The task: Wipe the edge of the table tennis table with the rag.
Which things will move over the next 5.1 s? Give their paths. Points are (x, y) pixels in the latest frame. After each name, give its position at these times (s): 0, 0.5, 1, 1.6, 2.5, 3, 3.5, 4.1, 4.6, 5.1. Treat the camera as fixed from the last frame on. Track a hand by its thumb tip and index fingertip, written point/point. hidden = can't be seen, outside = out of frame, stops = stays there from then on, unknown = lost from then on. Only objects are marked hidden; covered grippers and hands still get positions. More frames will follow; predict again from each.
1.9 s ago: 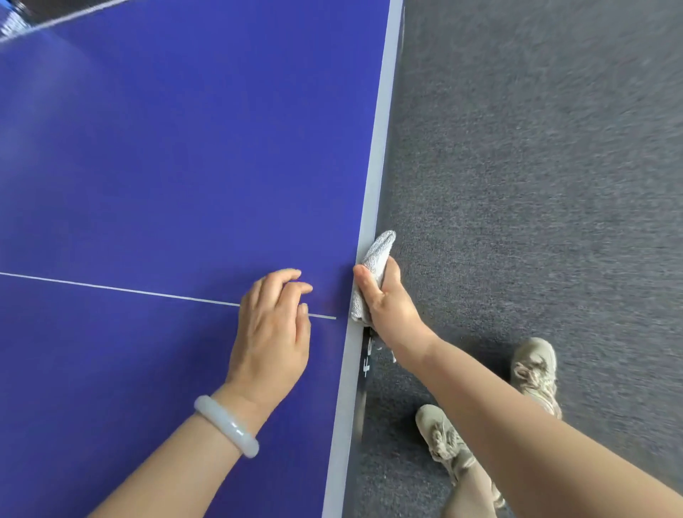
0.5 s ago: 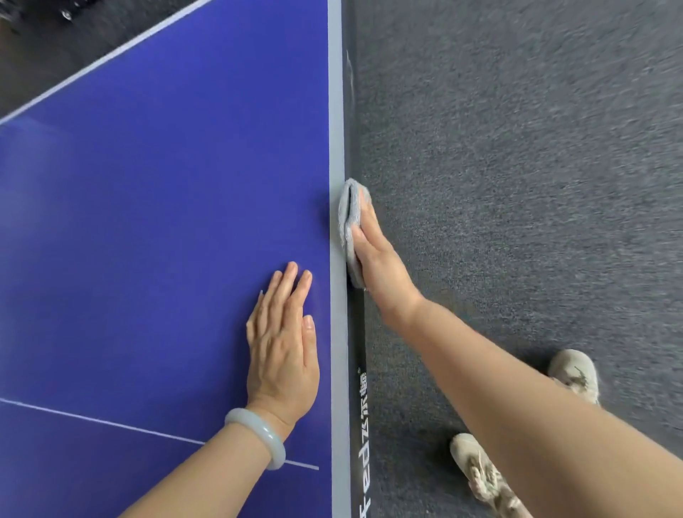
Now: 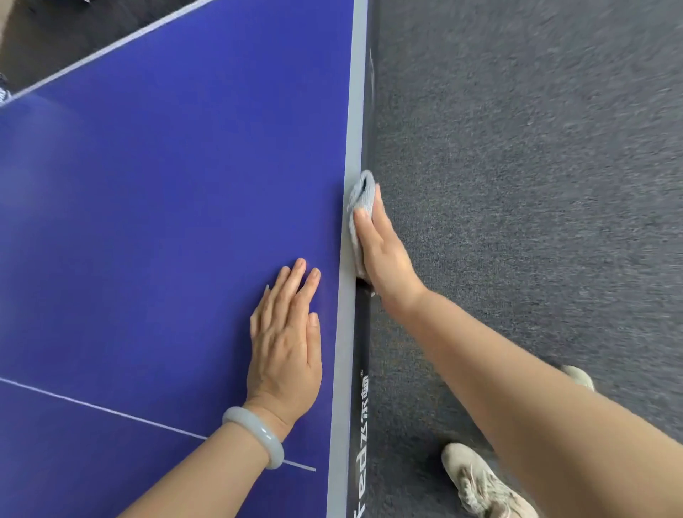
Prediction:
grey rag: (360, 216) (366, 216) (363, 207) (363, 57) outside (364, 29) (367, 72) (366, 123) (360, 281) (364, 292)
left hand: (308, 312)/(314, 271) (310, 222)/(321, 203) (326, 120)/(329, 90) (327, 124)/(329, 93) (330, 119)/(330, 93) (331, 120)/(329, 93) (328, 125)/(329, 94) (328, 123)/(331, 91) (325, 128)/(321, 101) (321, 310)/(314, 266)
right hand: (356, 211)/(374, 186) (341, 226)/(371, 195) (367, 163)/(366, 175) (369, 54)/(381, 42) outside (361, 32)/(376, 26) (365, 72)/(379, 68) (369, 104)/(378, 106) (359, 262)/(354, 275) (363, 277)/(361, 258)

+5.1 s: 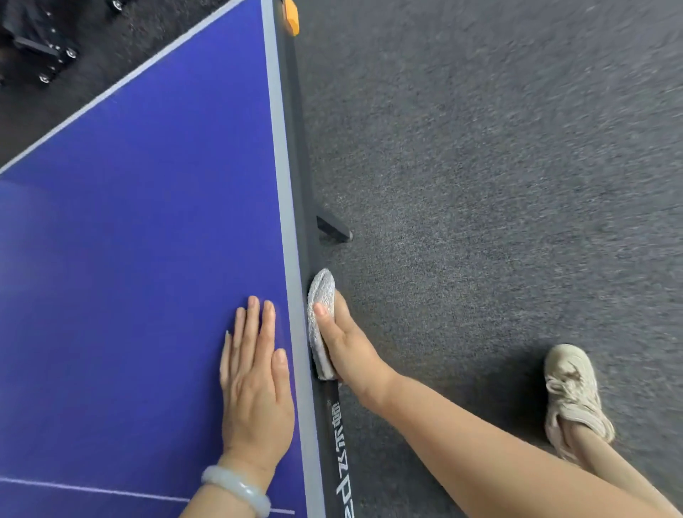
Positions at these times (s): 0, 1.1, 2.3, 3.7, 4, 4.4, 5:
grey rag: (320, 320) (317, 370) (347, 512) outside outside outside outside
left hand: (275, 349)/(264, 306) (273, 352)/(264, 304) outside/(295, 510) outside outside outside outside
right hand: (313, 307)/(314, 287) (313, 382)/(328, 336) (340, 490)/(324, 465) outside outside/(356, 495) outside outside

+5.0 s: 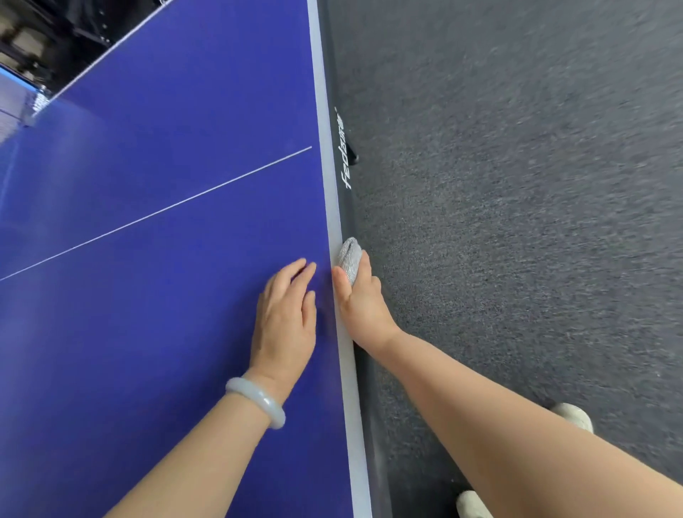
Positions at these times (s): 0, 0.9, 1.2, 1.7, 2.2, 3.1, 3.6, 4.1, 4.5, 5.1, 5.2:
grey rag: (348, 262) (356, 389) (360, 355) (358, 406) (374, 493) outside outside outside (361, 450) (355, 398) (348, 324)
left hand: (307, 294)/(308, 266) (313, 342)/(304, 303) (312, 342)/(303, 303) (310, 340)/(300, 303) (313, 400)/(322, 371) (332, 484)/(325, 434) (332, 483)/(324, 433) (336, 492)/(328, 431) (318, 471)/(332, 424) (298, 273)/(288, 241) (299, 275)/(289, 241)
right hand: (335, 266)/(361, 248) (364, 385)/(372, 347) (364, 359)/(372, 326) (359, 420)/(376, 378) (360, 516)/(383, 455) outside outside outside (354, 467)/(377, 410) (350, 406)/(375, 358) (344, 332)/(366, 295)

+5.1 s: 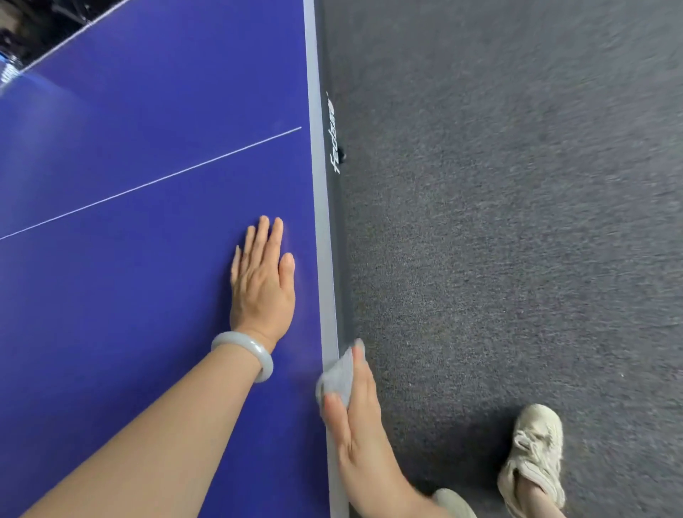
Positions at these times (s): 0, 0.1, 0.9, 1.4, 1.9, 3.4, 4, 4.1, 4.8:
grey rag: (337, 380) (333, 306) (329, 174) (333, 182) (327, 86) (314, 21) outside outside outside
left hand: (283, 253)/(275, 221) (284, 254)/(275, 220) (286, 255)/(276, 226) (288, 137)/(287, 119) (289, 100)/(286, 78) (286, 11)/outside (287, 2)/outside (288, 7)/outside outside/(283, 6)
right hand: (331, 388)/(359, 340) (329, 313)/(353, 279) (310, 173)/(336, 162) (320, 185)/(343, 170) (315, 78)/(330, 84) (304, 25)/(327, 8) outside outside outside

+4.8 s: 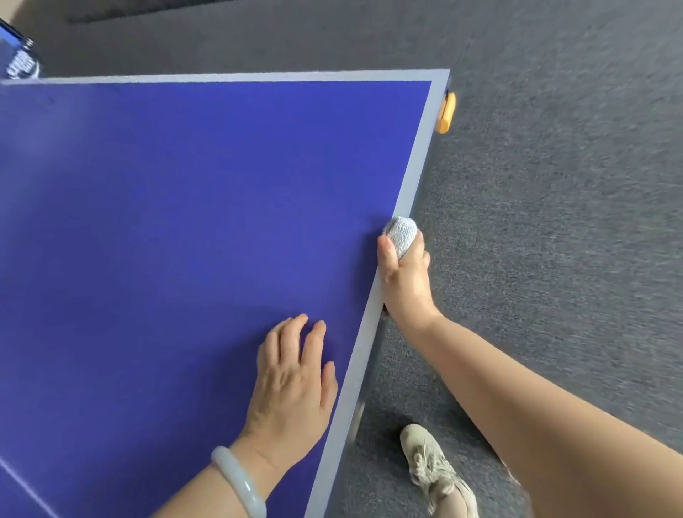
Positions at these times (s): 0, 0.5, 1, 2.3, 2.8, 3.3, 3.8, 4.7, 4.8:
grey rag: (400, 238) (394, 246) (419, 162) (432, 95) (451, 139) (437, 60) (419, 8) (376, 88) (355, 96)
left hand: (324, 360)/(316, 329) (369, 176)/(362, 146) (369, 177)/(361, 149) (373, 177)/(363, 150) (370, 177)/(361, 154) (371, 168)/(363, 159) (347, 90)/(322, 88) (337, 72)/(314, 87) (341, 79)/(316, 85)
right hand: (380, 237)/(407, 229) (374, 244)/(412, 228) (404, 166)/(438, 146) (420, 112)/(455, 67) (450, 123)/(446, 114) (424, 32)/(419, 42) (398, 2)/(400, 5) (370, 80)/(352, 81) (350, 83)/(336, 87)

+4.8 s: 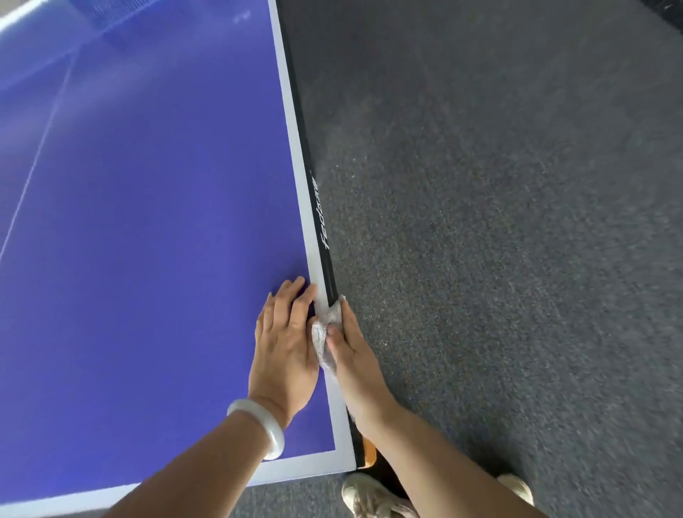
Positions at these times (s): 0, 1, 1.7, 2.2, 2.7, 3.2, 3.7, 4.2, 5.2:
grey rag: (326, 336) (328, 347) (335, 361) (336, 363) (331, 343) (315, 248) (302, 210) (314, 250) (317, 271)
left hand: (310, 324)/(311, 289) (313, 323)/(314, 290) (307, 321)/(312, 290) (305, 321)/(313, 287) (312, 324)/(313, 291) (301, 293)/(307, 276) (271, 204)/(259, 185) (273, 206)/(263, 186) (284, 228)/(270, 205)
right hand: (330, 327)/(342, 298) (338, 323)/(345, 295) (331, 321)/(316, 316) (334, 321)/(333, 303) (326, 316)/(331, 294) (312, 234)/(331, 238) (297, 199)/(302, 207) (306, 243)/(316, 224) (317, 247)/(317, 260)

